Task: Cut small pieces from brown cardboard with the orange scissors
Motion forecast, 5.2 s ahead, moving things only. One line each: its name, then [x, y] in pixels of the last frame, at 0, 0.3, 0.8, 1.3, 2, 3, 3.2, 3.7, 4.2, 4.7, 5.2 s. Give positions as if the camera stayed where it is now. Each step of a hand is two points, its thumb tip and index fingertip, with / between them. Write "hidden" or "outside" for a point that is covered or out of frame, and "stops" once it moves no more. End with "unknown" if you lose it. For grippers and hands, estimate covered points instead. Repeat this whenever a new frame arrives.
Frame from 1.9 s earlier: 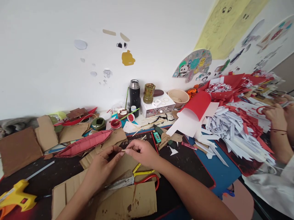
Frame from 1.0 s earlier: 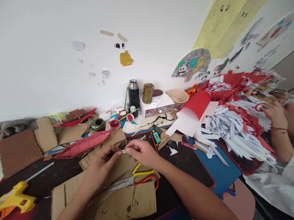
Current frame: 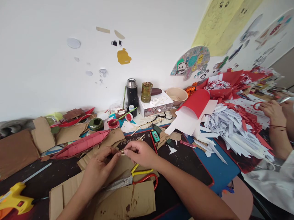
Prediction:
small cardboard piece: [122, 152] [122, 153] [124, 155] [124, 155] [124, 156] [123, 155] stops
left hand: [121, 153]/[118, 158] [121, 153]/[119, 158] [123, 154]/[122, 159] [121, 157]/[124, 159] [123, 155]/[122, 159] [120, 155]/[120, 159] [121, 155]/[121, 159] [122, 155]/[122, 161] [122, 155]/[121, 160] [120, 156]/[120, 157] [121, 157]/[120, 161]
right hand: [123, 153]/[124, 154] [124, 154]/[124, 155] [125, 156]/[128, 157] [125, 156]/[128, 156] [124, 155]/[127, 154] [122, 155]/[125, 155] [123, 155]/[125, 155] [124, 157]/[127, 156] [123, 158]/[127, 156] [123, 161]/[127, 158] [123, 158]/[124, 157]

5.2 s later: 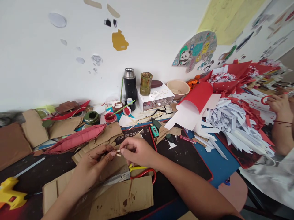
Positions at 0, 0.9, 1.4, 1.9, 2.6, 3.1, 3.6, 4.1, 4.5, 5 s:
small cardboard piece: [118, 153] [118, 153] [119, 154] [119, 156] [118, 156] [117, 153] [112, 146] [114, 147] [116, 146] [119, 146]
left hand: [117, 153]/[116, 156] [117, 152]/[116, 155] [117, 152]/[116, 158] [118, 154]/[118, 158] [118, 154]/[116, 154] [116, 150]/[115, 153] [111, 143]/[112, 148] [114, 144]/[114, 151] [116, 144]/[114, 151] [118, 146]/[117, 151]
right hand: [119, 153]/[121, 152] [119, 155]/[120, 153] [119, 156]/[122, 154] [122, 159]/[122, 155] [122, 157]/[121, 154] [123, 148]/[125, 148] [126, 143]/[126, 147] [133, 129]/[134, 128] [119, 147]/[121, 143] [119, 149]/[121, 148]

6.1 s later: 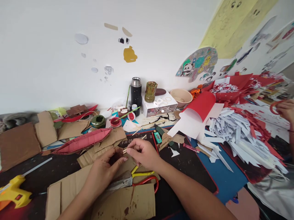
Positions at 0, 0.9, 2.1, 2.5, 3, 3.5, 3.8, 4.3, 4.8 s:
left hand: [125, 156]/[124, 156] [123, 153]/[124, 156] [125, 155]/[123, 154] [123, 154]/[125, 156] [121, 154]/[124, 157] [74, 146]/[77, 134] outside outside outside
right hand: [125, 150]/[127, 152] [124, 152]/[126, 153] [124, 150]/[128, 152] [124, 151]/[129, 155] [123, 153]/[128, 157] stops

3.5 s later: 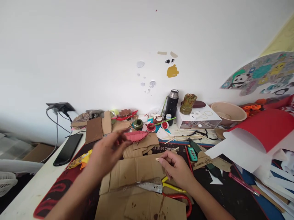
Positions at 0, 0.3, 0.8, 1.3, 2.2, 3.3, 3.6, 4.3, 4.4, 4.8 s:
small cardboard piece: [158, 159] [157, 159] [157, 160] [156, 160] [156, 160] [160, 153] [158, 155] [156, 159] stops
black smartphone: [68, 149] [69, 149] [71, 144] [71, 144] [69, 147] [75, 152] stops
left hand: [127, 139]/[128, 131] [76, 135]/[63, 134] [79, 143]/[66, 145] [80, 141]/[69, 143] [68, 136]/[67, 133] [151, 154]/[153, 150] [153, 158]/[154, 155] [152, 158]/[155, 160] stops
right hand: [156, 158]/[160, 164] [157, 158]/[160, 163] [155, 159]/[160, 164] [156, 159]/[159, 164] [156, 159]/[158, 165] [160, 153]/[163, 158] [159, 155]/[161, 159] [158, 159]/[158, 163] stops

